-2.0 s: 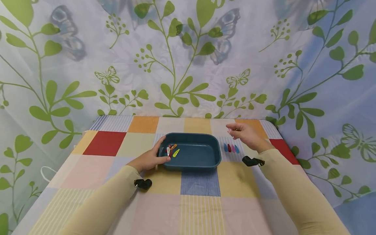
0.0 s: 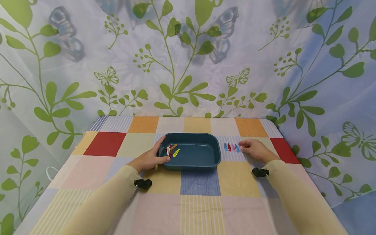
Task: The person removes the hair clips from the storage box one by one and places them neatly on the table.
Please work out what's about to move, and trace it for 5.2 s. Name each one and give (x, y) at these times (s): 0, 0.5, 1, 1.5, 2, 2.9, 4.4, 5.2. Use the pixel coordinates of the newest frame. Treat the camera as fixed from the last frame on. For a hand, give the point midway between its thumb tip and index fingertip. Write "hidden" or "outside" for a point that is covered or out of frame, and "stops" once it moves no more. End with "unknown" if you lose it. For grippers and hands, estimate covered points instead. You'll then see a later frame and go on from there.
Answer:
right hand: (243, 147) (243, 147) (243, 148) (243, 147) (243, 148) (243, 146) (194, 133) (182, 140)

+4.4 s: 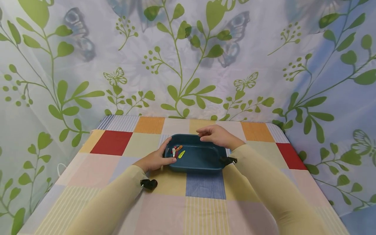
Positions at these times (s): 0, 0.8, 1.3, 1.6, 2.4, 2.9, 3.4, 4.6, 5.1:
yellow hair clip: (182, 154) (182, 154) (182, 154) (182, 154) (181, 155) (181, 156) (181, 155) (191, 139) (205, 135)
right hand: (201, 136) (189, 142) (185, 147) (183, 150) (183, 154) (184, 156) (183, 155) (192, 139) (207, 134)

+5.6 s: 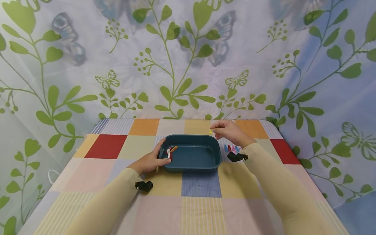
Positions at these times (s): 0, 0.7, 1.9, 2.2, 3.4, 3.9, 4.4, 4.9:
yellow hair clip: (211, 130) (229, 131) (244, 138) (246, 140) (245, 149) stops
right hand: (215, 131) (231, 129) (247, 138) (248, 139) (248, 148) stops

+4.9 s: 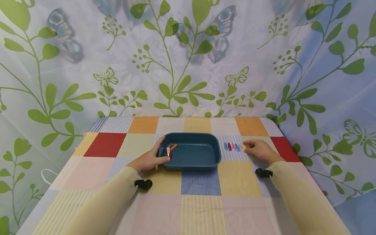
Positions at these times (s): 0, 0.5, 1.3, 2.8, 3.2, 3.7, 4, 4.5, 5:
right hand: (247, 148) (247, 148) (247, 149) (197, 132) (185, 138) (179, 144) (177, 146) (177, 149) (178, 149)

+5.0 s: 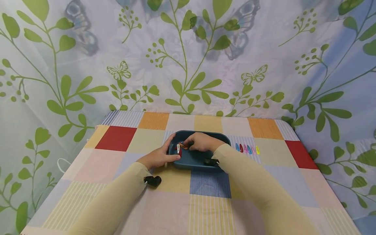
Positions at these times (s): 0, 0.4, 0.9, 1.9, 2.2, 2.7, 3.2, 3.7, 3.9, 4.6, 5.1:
orange hair clip: (184, 146) (184, 147) (185, 150) (188, 147) (188, 146) (189, 144) (193, 138) (204, 132) (209, 131) (228, 130) (250, 135)
right hand: (189, 148) (186, 149) (187, 151) (188, 151) (187, 149) (187, 147) (193, 139) (204, 132) (208, 130) (228, 129) (251, 134)

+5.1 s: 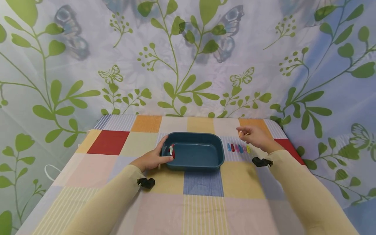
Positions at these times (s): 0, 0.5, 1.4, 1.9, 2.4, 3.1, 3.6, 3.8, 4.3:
orange hair clip: (240, 134) (253, 142) (252, 148) stops
right hand: (241, 133) (253, 142) (254, 148) stops

